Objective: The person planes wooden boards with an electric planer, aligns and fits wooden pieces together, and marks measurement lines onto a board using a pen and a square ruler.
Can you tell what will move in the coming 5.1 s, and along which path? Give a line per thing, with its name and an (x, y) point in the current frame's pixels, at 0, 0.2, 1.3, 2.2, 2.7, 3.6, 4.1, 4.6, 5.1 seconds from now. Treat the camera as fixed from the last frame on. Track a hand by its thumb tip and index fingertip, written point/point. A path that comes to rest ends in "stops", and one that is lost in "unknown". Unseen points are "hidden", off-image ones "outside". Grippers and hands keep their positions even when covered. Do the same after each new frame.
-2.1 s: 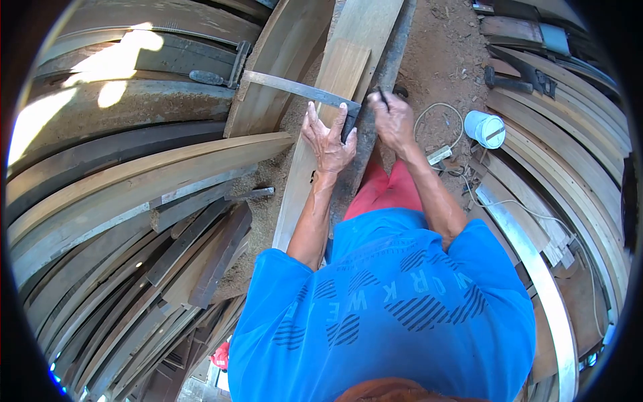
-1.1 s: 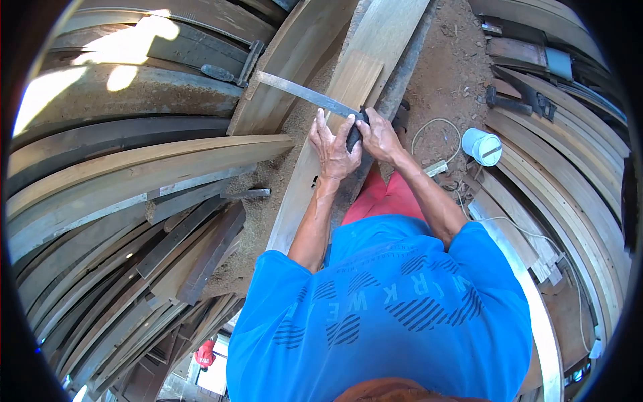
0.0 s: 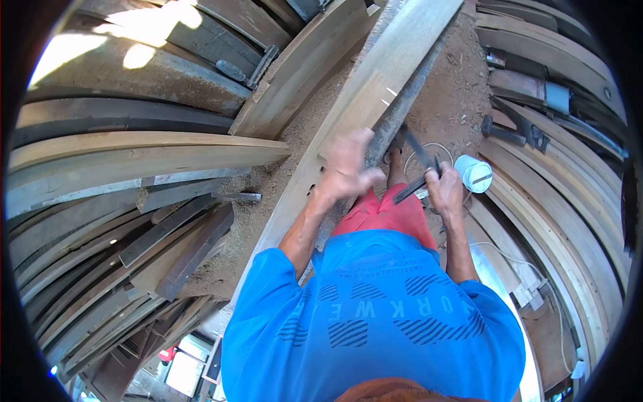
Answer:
metal square ruler with black handle: (420, 161) (394, 154) (341, 122) (341, 121) (352, 126) (359, 130) (464, 117) (445, 161) (448, 167)
black pen: (437, 166) (402, 160) (357, 128) (353, 122) (368, 119) (437, 135) (464, 144) (451, 164) (454, 170)
left hand: (374, 170)/(368, 131) (390, 185)/(390, 161) (350, 161)/(345, 123) (347, 156)/(345, 123) (348, 158)/(345, 121) (351, 160)/(349, 124) (348, 153)/(321, 118) (335, 152)/(326, 139) (337, 152)/(328, 143)
right hand: (432, 168)/(436, 176) (395, 162)/(400, 166) (353, 135)/(352, 122) (355, 127)/(353, 119) (360, 118)/(358, 114) (383, 147)/(390, 145) (450, 134)/(445, 136) (438, 171)/(439, 173) (443, 177)/(442, 178)

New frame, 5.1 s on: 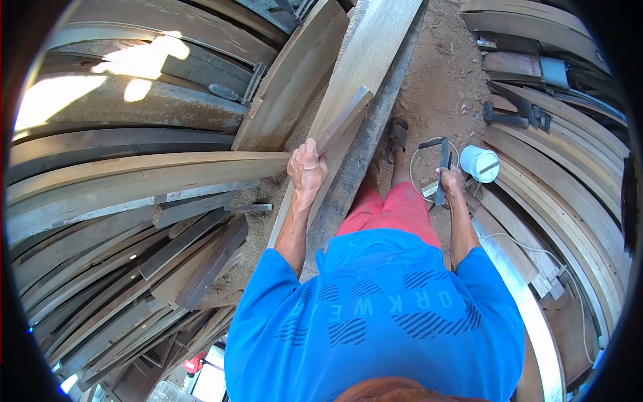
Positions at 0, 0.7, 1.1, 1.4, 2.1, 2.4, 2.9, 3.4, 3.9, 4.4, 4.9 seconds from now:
metal square ruler with black handle: (444, 159) (472, 144) (466, 159) (482, 155) (472, 132) hidden hidden hidden hidden hidden hidden
black pen: (450, 161) (479, 148) hidden hidden hidden hidden hidden hidden hidden hidden hidden
short wooden board: (340, 124) (346, 125) (347, 123) (347, 124) (344, 126) (302, 156) (280, 194) (292, 205) (298, 212) (308, 260) (301, 288)
long pale wooden plank with holes: (330, 141) (330, 141) (330, 141) (330, 141) (330, 141) (330, 141) (318, 190) (327, 198) (317, 220) (309, 170) (309, 170)
left hand: (324, 156)/(314, 149) (324, 155)/(312, 142) (324, 156)/(311, 142) (324, 156)/(310, 143) (326, 157)/(313, 145) (311, 181)/(296, 176) (302, 201)/(288, 194) (315, 214)/(300, 204) (331, 217)/(298, 210) (327, 252)/(297, 258) (280, 344)/(284, 345)
right hand: (440, 169)/(439, 170) (468, 150)/(468, 152) (464, 164)/(461, 165) (479, 162)/(474, 166) (475, 163)/(479, 162) (434, 120)/(439, 107) (368, 90)/(381, 73) (374, 94)/(392, 90) (340, 118)/(354, 107) (328, 173)/(325, 155) (294, 299)/(273, 294)

